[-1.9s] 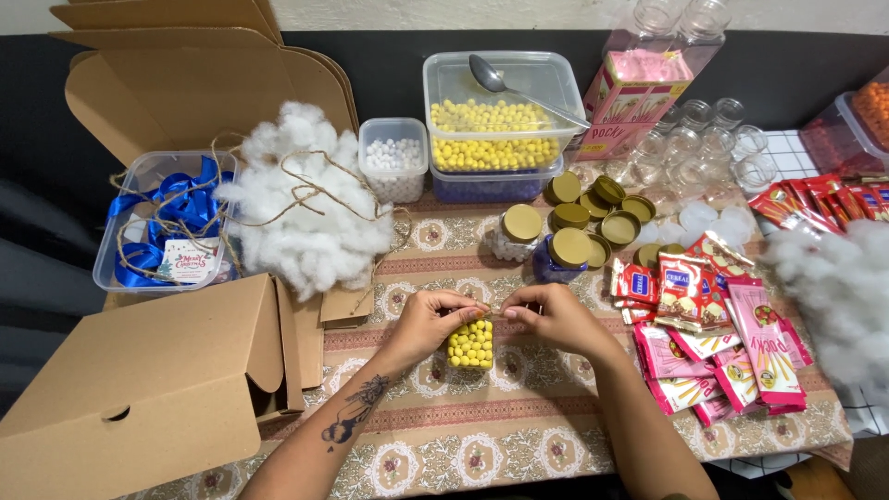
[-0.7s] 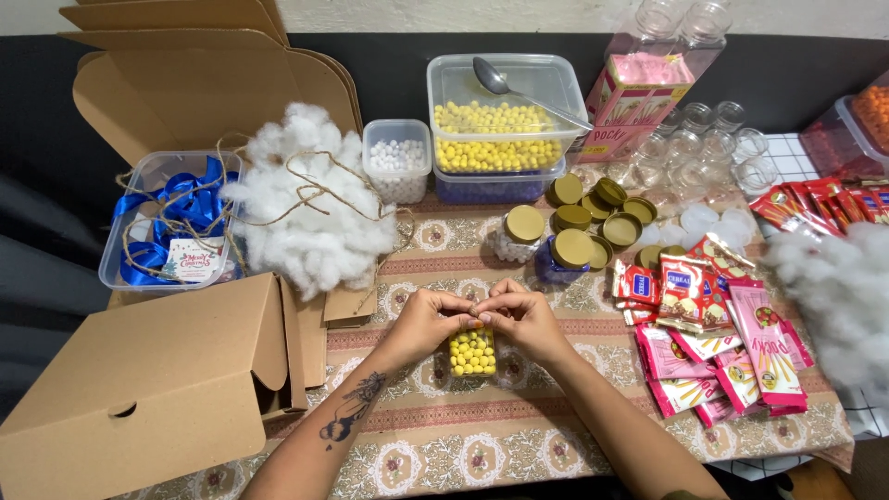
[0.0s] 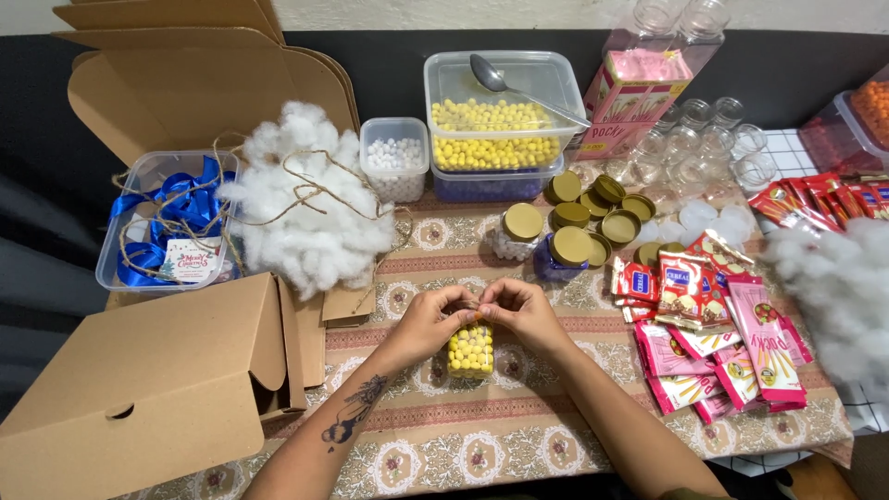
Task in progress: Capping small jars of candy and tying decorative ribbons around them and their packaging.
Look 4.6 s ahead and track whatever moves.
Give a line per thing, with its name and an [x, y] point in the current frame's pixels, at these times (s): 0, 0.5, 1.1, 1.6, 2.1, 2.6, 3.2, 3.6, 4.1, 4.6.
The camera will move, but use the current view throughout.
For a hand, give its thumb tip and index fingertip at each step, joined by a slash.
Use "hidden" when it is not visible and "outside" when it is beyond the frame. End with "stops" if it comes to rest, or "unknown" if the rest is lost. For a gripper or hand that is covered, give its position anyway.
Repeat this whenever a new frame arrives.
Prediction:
left hand: [477, 319]/[478, 311] [478, 310]/[478, 314] [484, 314]/[475, 291] [472, 333]/[459, 321] [457, 320]/[454, 325] [458, 320]/[455, 339] [471, 314]/[478, 320] [473, 323]/[480, 311] [467, 328]/[475, 313] [470, 332]/[475, 318]
right hand: [475, 310]/[479, 301] [478, 302]/[483, 291] [480, 330]/[475, 279] [492, 337]/[492, 320] [496, 309]/[495, 315] [498, 324]/[497, 323] [497, 316]/[496, 322] [488, 325]/[485, 320] [476, 322]/[475, 315] [470, 317]/[491, 284]

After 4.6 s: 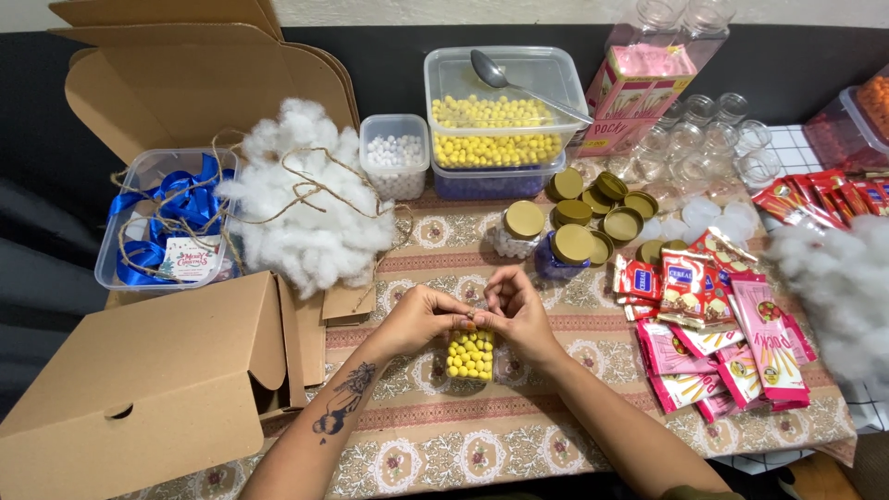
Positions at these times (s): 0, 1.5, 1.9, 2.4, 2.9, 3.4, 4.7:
small jar of yellow candy: [471, 353] [473, 357] [475, 358] [474, 358] [475, 351] [474, 350] [471, 334]
left hand: [469, 331]/[475, 317] [476, 314]/[480, 325] [477, 310]/[480, 319] [476, 313]/[483, 310] [474, 315]/[479, 307] [470, 319]/[472, 309] [459, 309]/[464, 317]
right hand: [470, 316]/[491, 283] [474, 326]/[480, 309] [478, 319]/[484, 316] [487, 317]/[490, 316] [494, 320]/[486, 311] [489, 312]/[482, 299] [481, 308]/[481, 306]

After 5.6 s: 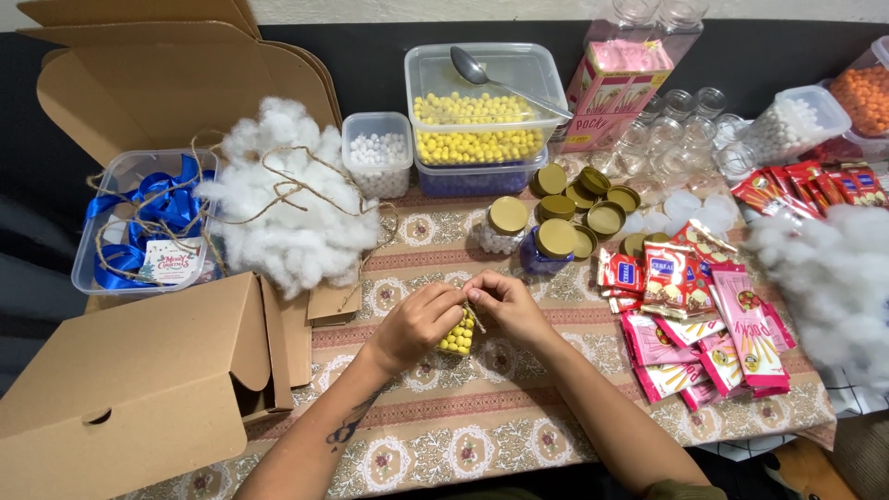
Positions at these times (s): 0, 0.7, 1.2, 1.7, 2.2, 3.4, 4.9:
piece of jute twine: [468, 306] [455, 296] stops
left hand: [465, 309]/[458, 314] [437, 295]/[441, 297] [421, 295]/[432, 298] [433, 308]/[438, 299] [438, 308]/[436, 302] [447, 310]/[450, 302] [440, 306]/[438, 298]
right hand: [464, 297]/[458, 299] [467, 296]/[468, 298] [476, 299]/[477, 302] [449, 356]/[455, 285] [464, 349]/[459, 295] [458, 340]/[454, 297] [466, 297]/[460, 288]

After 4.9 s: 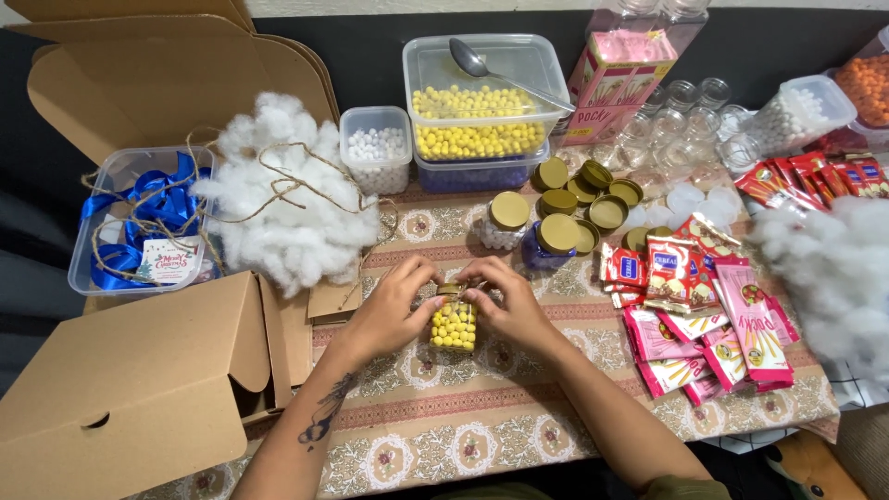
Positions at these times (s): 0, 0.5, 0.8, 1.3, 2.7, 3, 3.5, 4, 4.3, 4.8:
left hand: [441, 303]/[439, 294] [446, 297]/[452, 293] [439, 287]/[449, 293] [452, 294]/[456, 292] [448, 294]/[439, 298] [451, 299]/[447, 298] [444, 296]/[446, 296] [441, 284]/[445, 288] [444, 294]/[449, 294] [430, 304]/[437, 296]
right hand: [468, 293]/[461, 284] [475, 287]/[473, 284] [461, 319]/[456, 281] [473, 288]/[473, 285] [481, 293]/[482, 295] [463, 330]/[471, 273] [470, 364]/[461, 274] [473, 358]/[461, 274] [469, 361]/[460, 276] [463, 368]/[460, 281]

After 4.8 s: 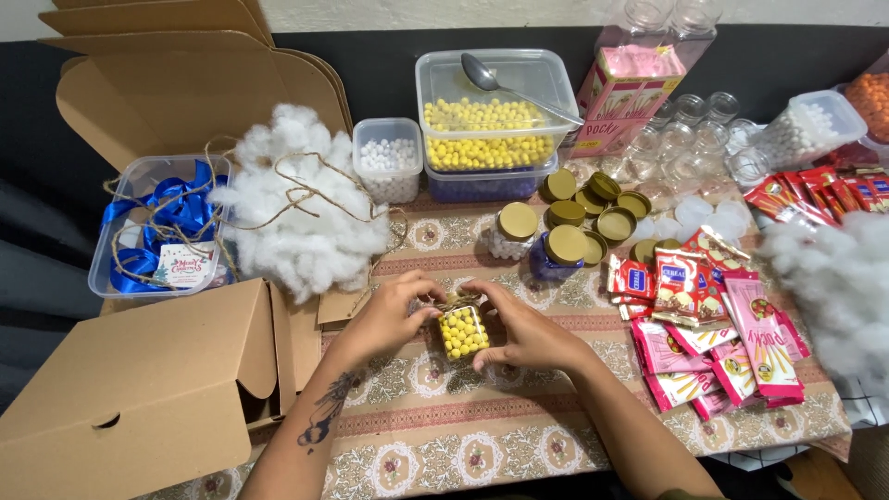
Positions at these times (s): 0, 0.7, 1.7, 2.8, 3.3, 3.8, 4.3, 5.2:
small jar of yellow candy: [463, 329] [465, 330] [571, 348] [617, 342] [610, 335] stops
piece of jute twine: [456, 303] [454, 301] [559, 321] [603, 312] [609, 303] stops
folded brown cardboard box: [139, 389] [139, 389] [139, 389] [139, 389] [139, 389] [139, 389] [5, 437] [154, 387]
left hand: [436, 313]/[444, 305] [444, 296]/[444, 299] [449, 316]/[448, 298] [443, 323]/[442, 292] [444, 326]/[443, 288] [444, 325]/[443, 287] [292, 312]/[303, 287] [93, 419]/[44, 387]
right hand: [468, 377]/[466, 290] [465, 372]/[459, 301] [563, 382]/[551, 297] [594, 367]/[599, 287] [677, 238]/[684, 202] [697, 210]/[686, 197] [632, 247]/[631, 228] [349, 232]/[349, 201]

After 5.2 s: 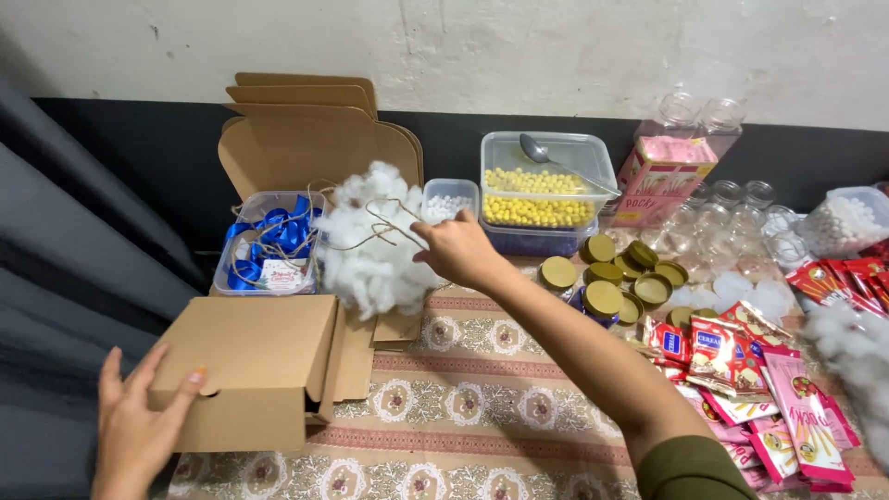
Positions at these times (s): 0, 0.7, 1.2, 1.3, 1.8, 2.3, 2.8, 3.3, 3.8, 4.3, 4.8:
small jar of blue candy: [597, 304] [598, 304] [598, 304] [595, 304] [530, 367] [519, 364] [512, 353] stops
piece of jute twine: [411, 214] [470, 301] [453, 316] [440, 303] [491, 368] [482, 398] [532, 337] [527, 330] [526, 324] [526, 313] [532, 305]
left hand: [196, 380]/[167, 349] [495, 338]/[468, 270] [443, 324]/[457, 332] [444, 308]/[455, 312] [527, 400]/[518, 352] [526, 391]/[513, 353] [514, 366]/[488, 357] [474, 338]/[482, 322] [493, 303]/[499, 298] [510, 276]/[513, 268] [516, 264]/[509, 224]
right hand: [414, 260]/[417, 235] [490, 299]/[481, 300] [581, 314]/[598, 260] [586, 318]/[598, 273] [528, 384]/[519, 327] [519, 364]/[532, 357] [539, 337]/[542, 350] [550, 314]/[548, 343] [542, 301]/[533, 319] [531, 293]/[527, 285] [545, 276]/[579, 218]

